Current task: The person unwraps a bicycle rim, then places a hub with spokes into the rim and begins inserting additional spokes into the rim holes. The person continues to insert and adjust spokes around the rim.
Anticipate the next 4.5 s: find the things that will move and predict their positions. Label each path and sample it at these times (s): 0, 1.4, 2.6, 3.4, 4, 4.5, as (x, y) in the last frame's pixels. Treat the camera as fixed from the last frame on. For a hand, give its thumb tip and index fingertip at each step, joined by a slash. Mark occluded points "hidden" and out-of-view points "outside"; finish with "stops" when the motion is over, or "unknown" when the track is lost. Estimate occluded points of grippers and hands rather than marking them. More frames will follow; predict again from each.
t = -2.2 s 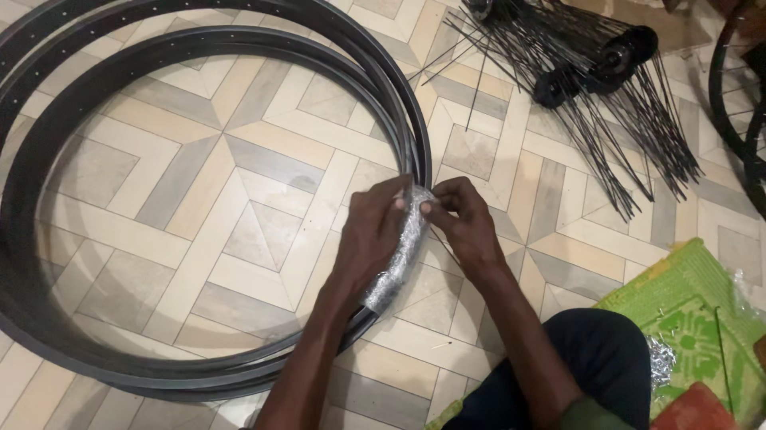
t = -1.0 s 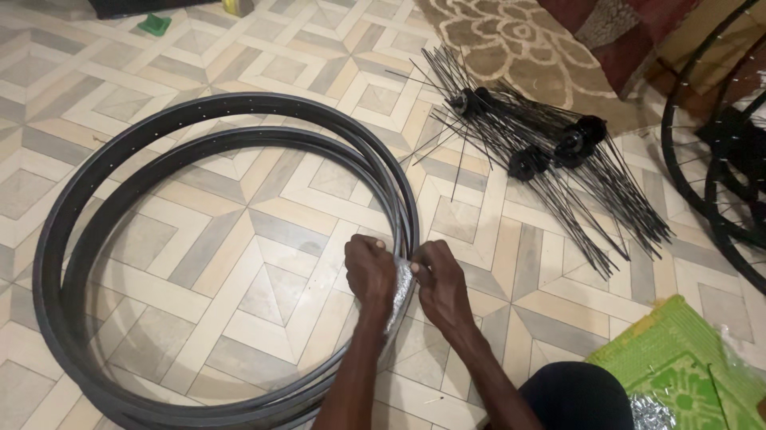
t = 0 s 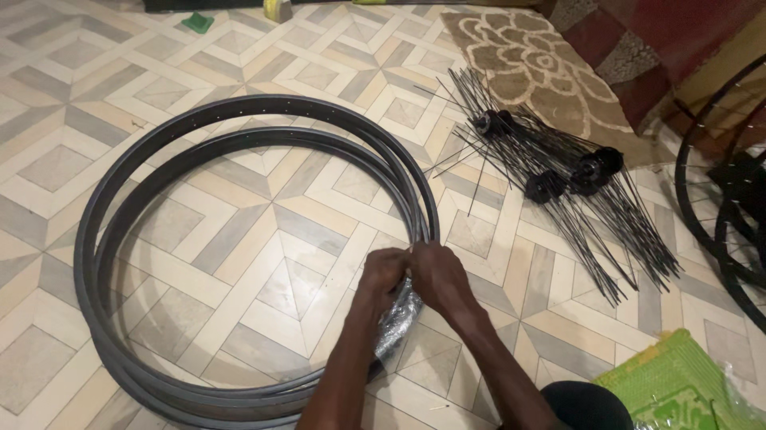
clear plastic wrap: (400, 317) (399, 311) (389, 321) (385, 310) (393, 312) (401, 306)
stack of black rims: (255, 265) (245, 263) (230, 259) (232, 254) (235, 254) (229, 251)
single black bicycle rim: (256, 245) (247, 246) (231, 247) (234, 240) (236, 242) (227, 238)
left hand: (416, 252)/(421, 253) (422, 276)/(416, 265) (415, 270)/(416, 279) (414, 259)/(402, 260) (416, 253)/(406, 264) (405, 263)/(401, 287)
right hand: (414, 260)/(417, 265) (424, 278)/(425, 278) (429, 250)/(426, 259) (414, 275)/(415, 261) (421, 266)/(421, 274) (429, 256)/(428, 269)

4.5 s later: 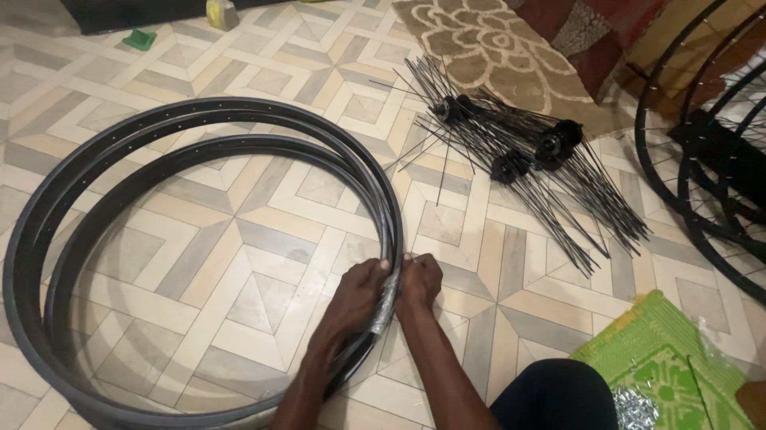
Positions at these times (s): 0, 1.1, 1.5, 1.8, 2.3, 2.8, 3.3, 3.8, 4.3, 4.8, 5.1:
clear plastic wrap: (385, 305) (388, 304) (392, 293) (399, 297) (392, 302) (390, 295) (407, 284) (407, 286) (405, 283) (416, 258) (415, 259)
stack of black rims: (206, 272) (215, 274) (216, 272) (215, 270) (211, 269) (222, 272) (226, 268) (224, 265) (227, 266) (224, 262) (222, 256)
single black bicycle rim: (202, 259) (215, 257) (214, 253) (214, 251) (210, 255) (222, 255) (226, 251) (225, 251) (227, 250) (226, 245) (224, 241)
left hand: (384, 263)/(384, 286) (395, 259)/(387, 271) (387, 274)/(379, 290) (389, 287)/(388, 300) (391, 302)/(376, 307) (387, 278)/(385, 277) (409, 267)/(398, 270) (396, 287)/(393, 292) (397, 284)/(387, 283) (404, 300)/(405, 281) (405, 289)/(398, 282)
right hand: (409, 252)/(409, 265) (401, 269)/(405, 284) (411, 253)/(410, 267) (417, 255)/(414, 268) (415, 263)/(410, 268) (405, 284)/(402, 289) (413, 275)/(414, 280) (422, 252)/(424, 266) (422, 268)/(420, 259) (406, 290)/(405, 281) (411, 287)/(405, 281)

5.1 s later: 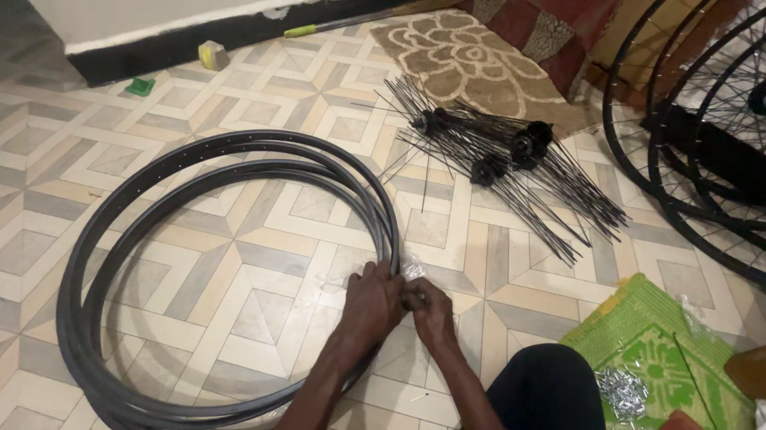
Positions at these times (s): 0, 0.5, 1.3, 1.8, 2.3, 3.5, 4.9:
clear plastic wrap: (412, 270) (379, 287) (395, 271) (550, 224) (676, 329) hidden hidden
stack of black rims: (227, 284) (239, 288) (241, 290) (232, 292) (231, 292) (230, 294) outside
single black bicycle rim: (227, 270) (240, 278) (250, 273) (238, 275) (233, 271) (246, 268) (40, 295)
left hand: (403, 300)/(397, 293) (358, 321)/(359, 320) (372, 348)/(360, 326) (370, 352)/(357, 345) (368, 355)/(351, 344) (369, 351)/(356, 341) (172, 378)/(143, 354)
right hand: (411, 297)/(405, 292) (412, 279)/(408, 276) (438, 265)/(437, 265) (638, 221)/(632, 220) (721, 348)/(731, 355) (608, 308)/(619, 275) (178, 312)/(221, 279)

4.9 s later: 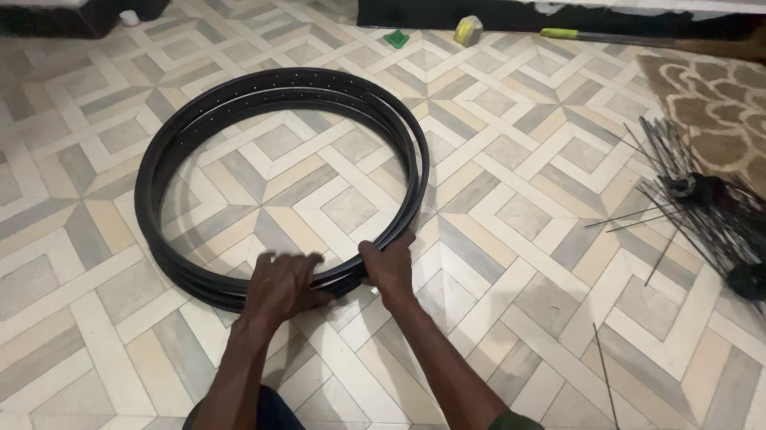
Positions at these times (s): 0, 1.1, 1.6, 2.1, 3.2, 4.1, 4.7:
stack of black rims: (280, 193) (319, 204) stops
single black bicycle rim: (283, 179) (386, 203) (438, 214) (632, 345) outside outside (607, 362)
left hand: (331, 295)/(317, 262) (303, 244)/(264, 210) (391, 264)/(331, 217) (544, 395)/(445, 333) outside outside (490, 344)/(474, 332)
right hand: (363, 246)/(398, 234) (492, 296)/(508, 283) (589, 393)/(601, 382) outside (573, 348)/(530, 337) (642, 348)/(589, 318) (716, 420)/(716, 403)

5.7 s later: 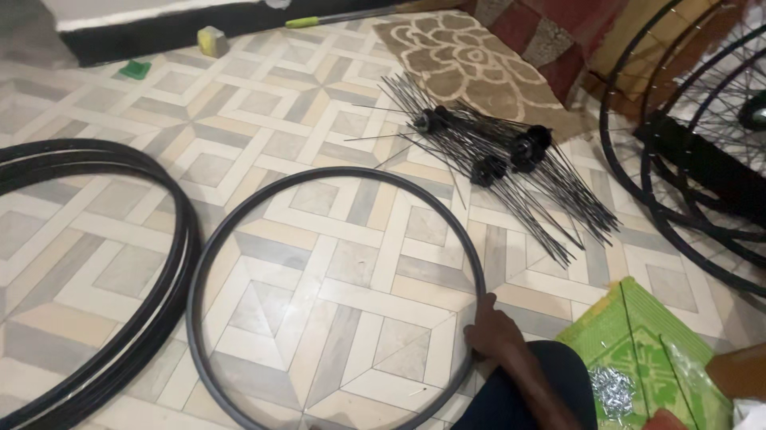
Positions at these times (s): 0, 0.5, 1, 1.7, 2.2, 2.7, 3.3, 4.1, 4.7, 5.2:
black hub with spokes: (530, 145) (530, 145) (535, 152) (588, 81) (460, 106) (343, 230) (347, 249) (333, 264) (341, 248) (339, 249)
right hand: (463, 325)/(493, 292) (558, 230)/(558, 225) (514, 173)/(549, 139) (580, 107)/(608, 57) (483, 151)/(489, 69) (367, 282)/(380, 169) (373, 358)/(373, 296) (387, 385)/(387, 376) (376, 362)/(373, 358) (373, 358)/(367, 345)

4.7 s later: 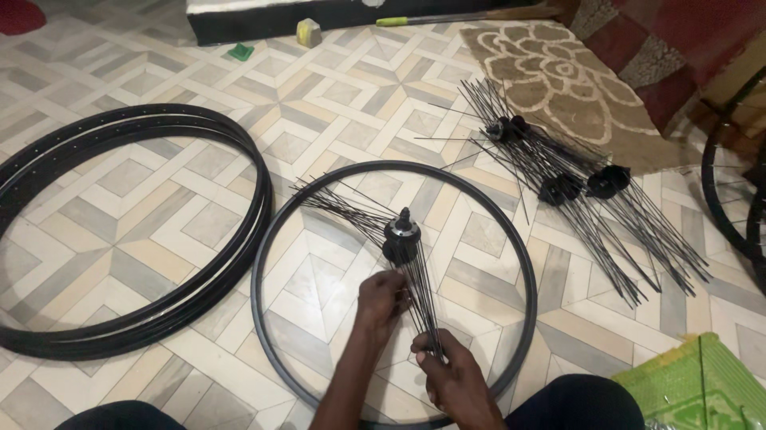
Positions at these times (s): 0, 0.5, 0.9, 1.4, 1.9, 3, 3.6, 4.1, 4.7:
left hand: (402, 273)/(408, 274) (408, 289)/(413, 287) (359, 256)/(360, 240) (417, 259)/(425, 262) (417, 259)/(425, 259) (399, 258)/(385, 247) (385, 262)/(392, 263) (406, 267)/(410, 268) (423, 272)/(428, 269)
right hand: (418, 354)/(415, 350) (416, 349)/(412, 336) (415, 354)/(414, 338) (421, 343)/(416, 347) (447, 316)/(456, 299) (438, 331)/(426, 310) (439, 335)/(426, 312) (441, 340)/(436, 309) (443, 334)/(446, 301)

